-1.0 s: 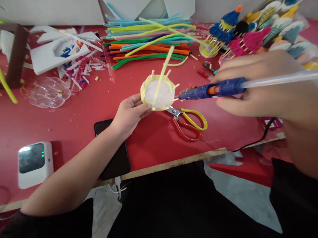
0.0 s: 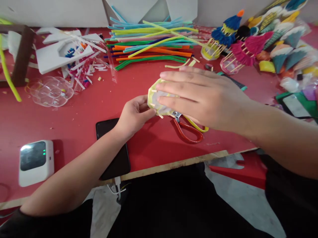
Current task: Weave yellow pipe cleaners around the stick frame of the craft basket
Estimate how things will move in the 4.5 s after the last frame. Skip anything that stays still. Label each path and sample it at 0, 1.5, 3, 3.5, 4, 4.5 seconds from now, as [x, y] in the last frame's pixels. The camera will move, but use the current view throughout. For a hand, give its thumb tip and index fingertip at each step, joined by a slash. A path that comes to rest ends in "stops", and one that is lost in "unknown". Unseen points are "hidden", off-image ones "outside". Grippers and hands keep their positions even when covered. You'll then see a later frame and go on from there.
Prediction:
yellow woven basket with stick frame: [162, 98] [166, 97] [168, 92] [169, 95] [166, 95] [169, 92]
left hand: [161, 112]/[161, 101] [165, 109]/[162, 100] [162, 103]/[163, 90] [164, 107]/[165, 97] [163, 107]/[162, 101] [168, 113]/[167, 99]
right hand: [172, 101]/[156, 106] [171, 104]/[170, 114] [168, 100]/[163, 109] [167, 103]/[166, 115] [171, 102]/[170, 114] [173, 96]/[173, 109]

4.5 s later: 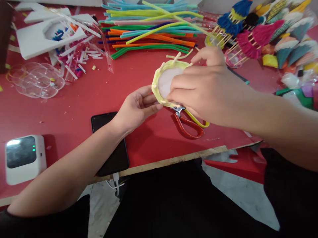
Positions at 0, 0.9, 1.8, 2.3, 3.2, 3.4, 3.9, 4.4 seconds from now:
yellow woven basket with stick frame: [171, 83] [170, 85] [162, 75] [155, 74] [151, 72] [150, 71] [155, 73] [157, 75]
left hand: [169, 107]/[168, 91] [163, 101]/[162, 84] [158, 97]/[149, 87] [151, 94]/[142, 85] [148, 92]/[140, 88] [147, 93]/[139, 88] [150, 94]/[143, 87] [156, 97]/[149, 89]
right hand: [175, 88]/[174, 102] [172, 95]/[162, 99] [154, 95]/[141, 96] [169, 96]/[161, 97] [163, 99]/[157, 100] [160, 102]/[156, 101] [158, 105]/[155, 104] [159, 102]/[158, 102]

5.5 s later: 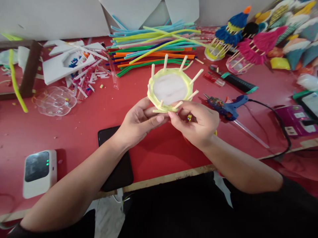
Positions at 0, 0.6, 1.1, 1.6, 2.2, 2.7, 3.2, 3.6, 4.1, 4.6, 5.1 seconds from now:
yellow woven basket with stick frame: [170, 89] [169, 90] [164, 80] [168, 83] [164, 86] [166, 86] [167, 88] [165, 85] [167, 85] [166, 88] [167, 87]
left hand: [169, 120]/[164, 101] [166, 115]/[167, 111] [161, 108]/[161, 104] [163, 112]/[165, 111] [163, 109]/[163, 105] [162, 108]/[162, 107] [163, 109]/[163, 108] [161, 107]/[161, 104] [162, 111]/[164, 107] [162, 108]/[162, 106] [160, 107]/[160, 105]
right hand: [170, 112]/[172, 108] [172, 116]/[172, 113] [176, 115]/[182, 118] [178, 101]/[186, 97] [181, 102]/[180, 97] [182, 102]/[182, 101] [184, 102]/[183, 102] [180, 105]/[182, 99] [180, 100]/[183, 96] [184, 103]/[180, 96] [181, 106]/[180, 95]

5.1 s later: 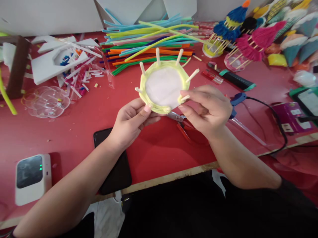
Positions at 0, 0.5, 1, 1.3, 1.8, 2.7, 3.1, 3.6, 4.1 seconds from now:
yellow woven basket with stick frame: [164, 87] [164, 86] [165, 85] [164, 83] [163, 86] [164, 87] [164, 86] [154, 87] [154, 88]
left hand: [157, 107]/[157, 105] [158, 107]/[157, 104] [158, 107]/[157, 103] [158, 106]/[156, 102] [155, 105]/[154, 101] [156, 105]/[154, 102] [157, 109]/[157, 103] [156, 107]/[151, 98] [156, 107]/[155, 103]
right hand: [179, 105]/[177, 95] [181, 104]/[175, 100] [182, 105]/[175, 99] [186, 104]/[181, 89] [177, 105]/[172, 105] [177, 106]/[174, 104] [179, 105]/[175, 103] [179, 104]/[184, 93] [166, 108]/[168, 115]

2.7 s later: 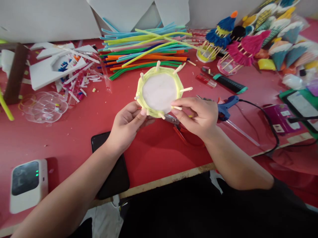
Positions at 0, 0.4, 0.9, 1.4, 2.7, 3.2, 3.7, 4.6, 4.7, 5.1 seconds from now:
yellow woven basket with stick frame: [160, 92] [160, 92] [151, 92] [150, 93] [148, 93] [143, 93] [148, 94] [153, 95] stops
blue hot glue gun: [224, 108] [224, 108] [224, 108] [224, 108] [224, 108] [219, 108] [239, 102] [212, 127] stops
left hand: [152, 110]/[151, 106] [154, 113]/[153, 107] [152, 112]/[147, 102] [153, 111]/[151, 108] [151, 109]/[145, 101] [142, 104]/[139, 105] [145, 104]/[144, 106] [151, 116]/[148, 105] stops
right hand: [173, 110]/[169, 108] [174, 109]/[171, 107] [174, 108]/[178, 98] [161, 113]/[164, 119] [170, 112]/[167, 116] [229, 112]/[220, 100] [224, 104]/[228, 95] [206, 132]/[202, 126] [208, 131]/[203, 128] [210, 131]/[211, 134]

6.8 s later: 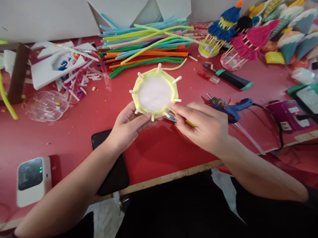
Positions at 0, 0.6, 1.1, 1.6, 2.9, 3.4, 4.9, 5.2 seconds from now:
yellow woven basket with stick frame: [155, 93] [154, 93] [160, 99] [163, 102] [177, 88] [182, 83] [187, 82] [185, 82]
left hand: [154, 115]/[152, 104] [153, 114]/[152, 104] [156, 118]/[155, 110] [158, 121]/[156, 112] [147, 105]/[144, 105] [142, 105]/[134, 110] [66, 79]/[72, 82] [83, 80]/[90, 88]
right hand: [180, 116]/[163, 109] [176, 119]/[161, 115] [176, 118]/[164, 119] [170, 125]/[164, 121] [177, 112]/[171, 112] [180, 108]/[175, 107] [186, 108]/[183, 104] [184, 108]/[181, 105]

